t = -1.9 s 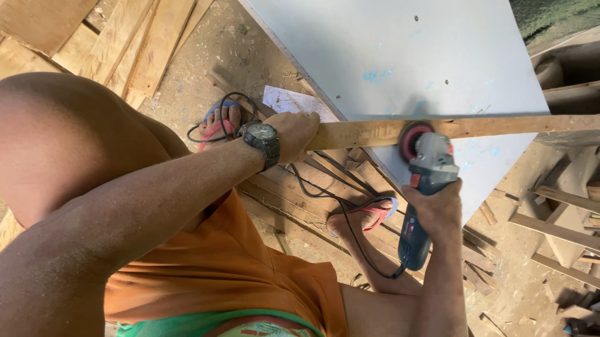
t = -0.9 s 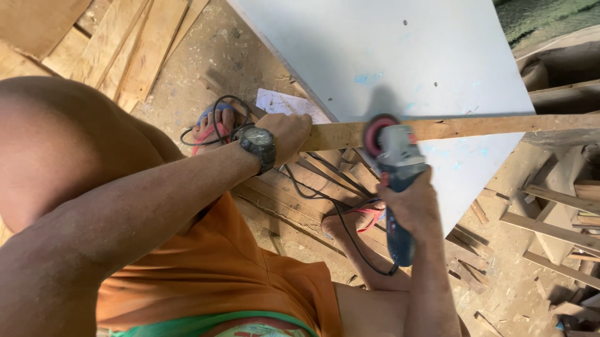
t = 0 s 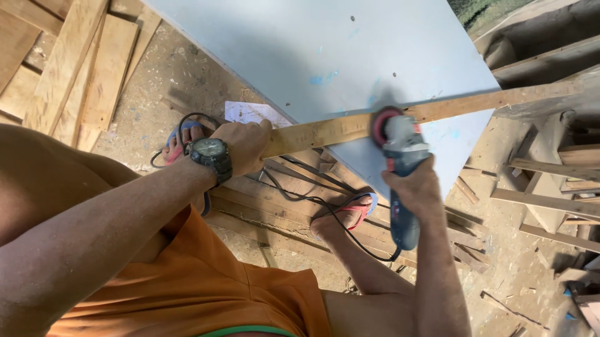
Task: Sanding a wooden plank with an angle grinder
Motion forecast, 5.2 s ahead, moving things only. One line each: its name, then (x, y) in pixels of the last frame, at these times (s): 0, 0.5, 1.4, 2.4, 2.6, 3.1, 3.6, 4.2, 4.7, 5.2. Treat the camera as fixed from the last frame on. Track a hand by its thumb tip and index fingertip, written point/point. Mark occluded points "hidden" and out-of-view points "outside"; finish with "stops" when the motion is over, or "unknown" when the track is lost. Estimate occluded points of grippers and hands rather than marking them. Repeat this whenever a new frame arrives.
long narrow wooden plank: (364, 125) (375, 121) (370, 123) (355, 123) (376, 118) (373, 115) (371, 117) (374, 115) (355, 121) (369, 115)
blue and silver corded angle grinder: (403, 170) (433, 168) (426, 159) (394, 173) (424, 166) (419, 155) (424, 153) (445, 155) (400, 160) (425, 167)
right hand: (380, 174)/(416, 164) (410, 164)/(441, 157) (403, 158)/(433, 146) (371, 178)/(404, 166) (393, 163)/(422, 156) (402, 154)/(431, 145) (399, 152)/(434, 141) (425, 149)/(443, 148) (380, 164)/(409, 150) (405, 165)/(438, 158)

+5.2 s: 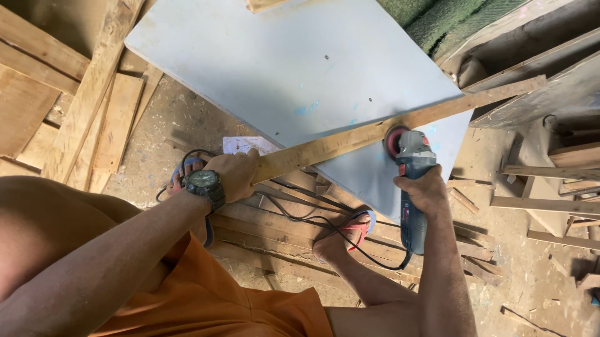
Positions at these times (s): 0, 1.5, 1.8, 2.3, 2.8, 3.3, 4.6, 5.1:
long narrow wooden plank: (354, 139) (398, 141) (374, 141) (451, 71) outside (293, 298) (260, 209) (174, 179)
blue and silver corded angle grinder: (413, 182) (469, 245) (482, 248) (484, 256) (465, 238) (453, 236) (445, 235) (453, 238)
left hand: (250, 184)/(252, 154) (321, 177)/(301, 178) (288, 167)/(276, 164) (365, 149)/(359, 131) (444, 175)/(451, 119) (373, 245)/(364, 229) (252, 236)/(265, 203) (269, 137)/(301, 85)
right hand: (394, 182)/(424, 173) (459, 235)/(470, 227) (480, 235)/(490, 228) (493, 240)/(474, 237) (459, 232)/(460, 227) (445, 232)/(448, 226) (441, 236)/(444, 227) (447, 234)/(452, 221)

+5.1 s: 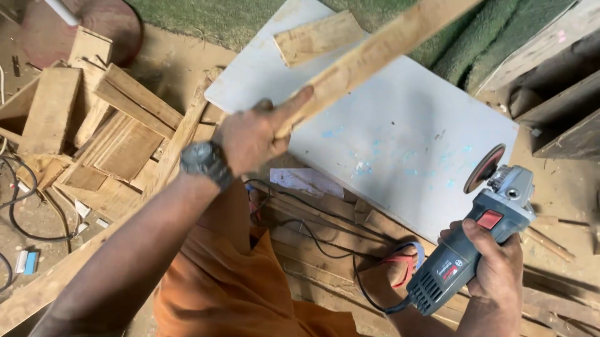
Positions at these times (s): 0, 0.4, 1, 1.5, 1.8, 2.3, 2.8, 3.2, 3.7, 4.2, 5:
long narrow wooden plank: (220, 161) (228, 151) (184, 205) (180, 209) (182, 211) (181, 206) stops
blue and silver corded angle grinder: (476, 229) (465, 220) (374, 186) (407, 176) (362, 181) (407, 163) (406, 162) (396, 175) (412, 178) (380, 179) (397, 166)
left hand: (290, 136)/(308, 91) (279, 134)/(270, 138) (255, 187)/(278, 168) (254, 188)/(275, 171) (255, 188)/(274, 175) (252, 191)/(273, 174) (248, 195)/(274, 169) stops
right hand: (466, 223)/(474, 214) (447, 214)/(463, 202) (354, 193)/(389, 176) (386, 177)/(420, 162) (343, 185)/(375, 166) (385, 167)/(420, 151) (382, 167)/(417, 154) (372, 182)/(406, 168) (389, 180)/(423, 166) (361, 185)/(388, 168) (374, 168)/(406, 154)

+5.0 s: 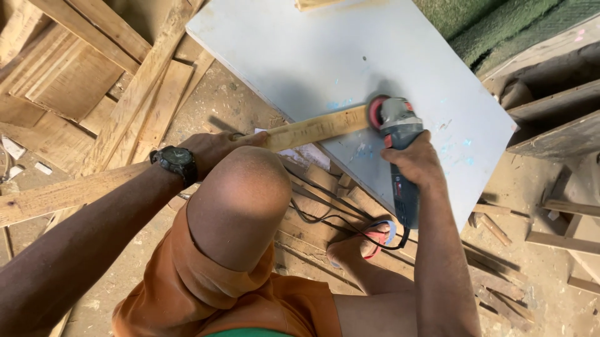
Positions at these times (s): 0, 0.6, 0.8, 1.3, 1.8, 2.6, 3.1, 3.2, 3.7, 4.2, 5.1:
long narrow wooden plank: (148, 173) (147, 172) (150, 168) (148, 174) (186, 136) (199, 75) hidden hidden (249, 58) (267, 90) (335, 109)
blue and silver corded angle grinder: (402, 154) (398, 147) (417, 152) (382, 167) (446, 183) (487, 218) (476, 218) (474, 216) (462, 223) (454, 210) (427, 205)
left hand: (232, 164)/(263, 140) (234, 162)/(259, 144) (234, 158)/(262, 137) (238, 157)/(263, 131) (252, 127)/(265, 66) unknown
right hand: (378, 153)/(413, 141) (377, 147)/(411, 135) (395, 147)/(430, 139) (358, 171)/(394, 157) (428, 173)/(437, 174) (486, 205)/(486, 202) (480, 205)/(483, 199) (474, 206)/(478, 200) (459, 214)/(465, 206) (450, 201)/(457, 189) (419, 197)/(429, 187)

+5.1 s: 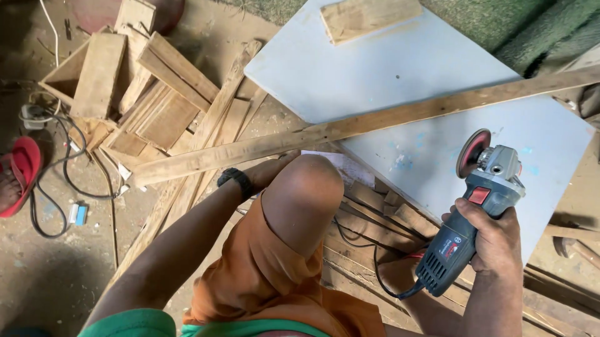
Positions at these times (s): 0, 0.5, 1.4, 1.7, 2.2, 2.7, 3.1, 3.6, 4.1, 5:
blue and silver corded angle grinder: (471, 212) (427, 194) (459, 195) (448, 196) (431, 202) (451, 201) (394, 183) (437, 183) (404, 188) (427, 182)
left hand: (298, 151)/(300, 157) (263, 152)/(255, 146) unknown
right hand: (459, 202)/(472, 194) (401, 195)/(422, 183) (436, 195)/(480, 187) (425, 195)/(467, 189) (404, 204)/(442, 197) (430, 200)/(470, 191) (370, 191)/(407, 174) (413, 187)/(452, 171) (376, 193)/(411, 177) (406, 188)/(440, 176)

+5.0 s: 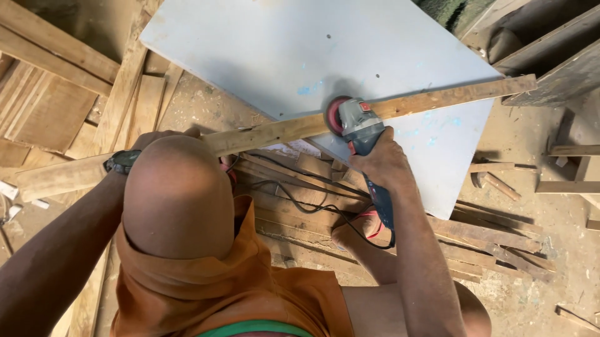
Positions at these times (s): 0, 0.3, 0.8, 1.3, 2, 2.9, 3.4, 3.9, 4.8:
long narrow wooden plank: hidden hidden hidden hidden (292, 126) (276, 128) (251, 132) (248, 131) (243, 150)
blue and silver corded angle grinder: (367, 150) (426, 142) (395, 150) (407, 154) (379, 155) (380, 155) (390, 143) (377, 147) (350, 171)
right hand: (347, 160)/(378, 141) (408, 142)/(441, 130) (372, 155)/(405, 143) (382, 158)/(416, 144) (353, 165)/(390, 145) (355, 166)/(391, 147) (369, 151)/(400, 131) (358, 150)/(389, 133) (334, 183)/(363, 160)

